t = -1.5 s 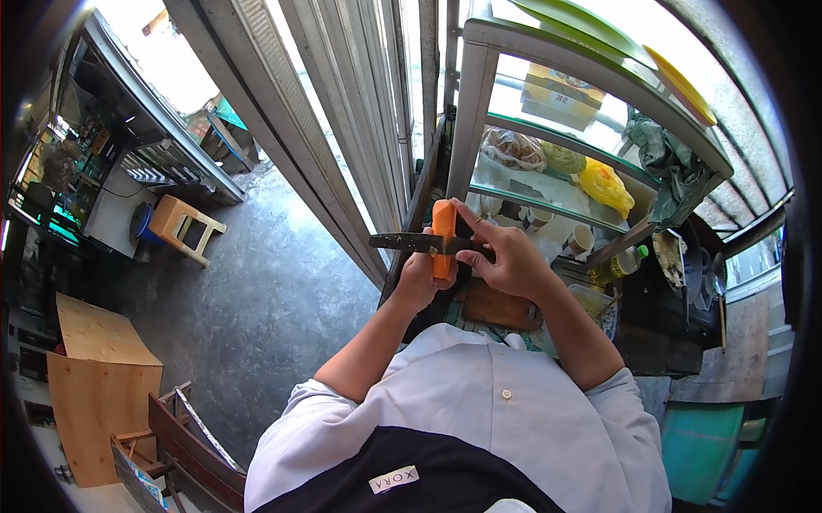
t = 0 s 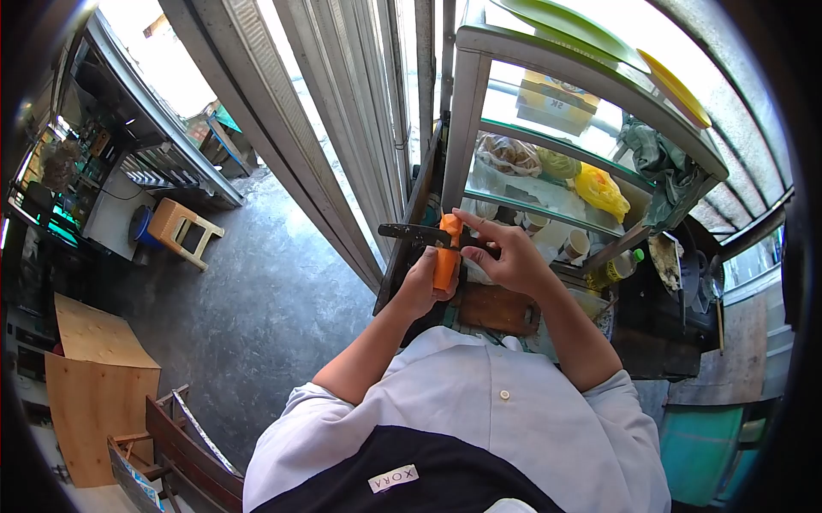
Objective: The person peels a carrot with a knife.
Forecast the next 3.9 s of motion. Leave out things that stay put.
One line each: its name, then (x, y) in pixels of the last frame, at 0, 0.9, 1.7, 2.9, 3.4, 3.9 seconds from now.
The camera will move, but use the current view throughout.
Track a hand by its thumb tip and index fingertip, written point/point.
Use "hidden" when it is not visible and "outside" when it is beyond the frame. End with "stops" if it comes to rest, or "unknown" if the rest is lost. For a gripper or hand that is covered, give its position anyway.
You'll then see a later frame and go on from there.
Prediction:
orange carrot: (447, 253) (439, 245) (417, 254) (429, 256) (486, 298) (511, 313)
dark-bladed kitchen knife: (430, 236) (430, 219) (427, 245) (417, 260) (502, 294) (519, 305)
left hand: (424, 241)/(454, 256) (452, 256)/(444, 233) (427, 256)/(422, 241) (433, 272)/(438, 269) (489, 310)/(481, 298) (509, 319)/(507, 305)
right hand: (469, 254)/(459, 212) (463, 244)/(456, 216) (454, 266)/(447, 230) (445, 272)/(434, 243) (502, 302)/(498, 292) (518, 327)/(525, 313)

